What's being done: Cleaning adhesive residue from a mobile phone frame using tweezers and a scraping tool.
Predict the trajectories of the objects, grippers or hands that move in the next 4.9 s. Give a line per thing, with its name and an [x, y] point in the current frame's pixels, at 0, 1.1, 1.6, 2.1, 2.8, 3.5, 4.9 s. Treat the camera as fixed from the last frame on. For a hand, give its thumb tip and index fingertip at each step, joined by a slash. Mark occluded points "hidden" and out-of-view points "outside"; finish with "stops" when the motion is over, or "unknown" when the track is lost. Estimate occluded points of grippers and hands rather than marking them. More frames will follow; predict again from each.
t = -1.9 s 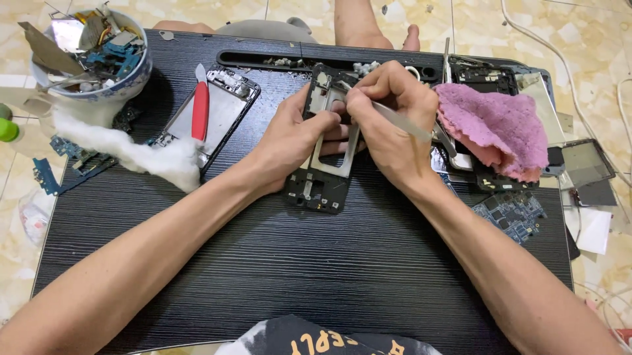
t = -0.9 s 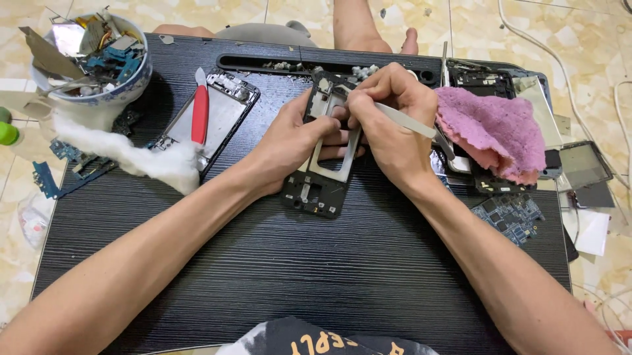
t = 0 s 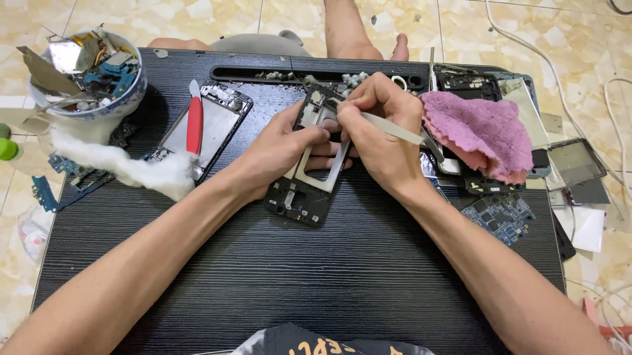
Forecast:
silver metal tweezers: [373, 120] [372, 127] [376, 122] [377, 120] [361, 128] [373, 121] [370, 121]
right hand: [343, 107]/[355, 118] [348, 108]/[351, 115] [348, 106]/[353, 112] [345, 102]/[351, 110] [330, 101]/[333, 112] [328, 98]/[339, 109] [332, 100]/[343, 111]

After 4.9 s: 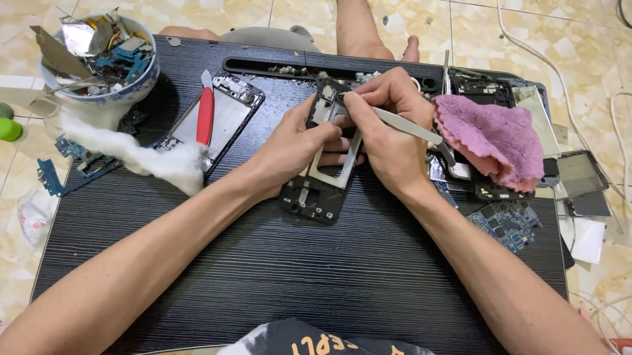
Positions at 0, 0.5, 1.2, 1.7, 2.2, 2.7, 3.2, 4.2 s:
silver metal tweezers: [390, 119] [391, 120] [401, 112] [396, 114] [405, 110] [404, 112] [411, 108] [403, 119]

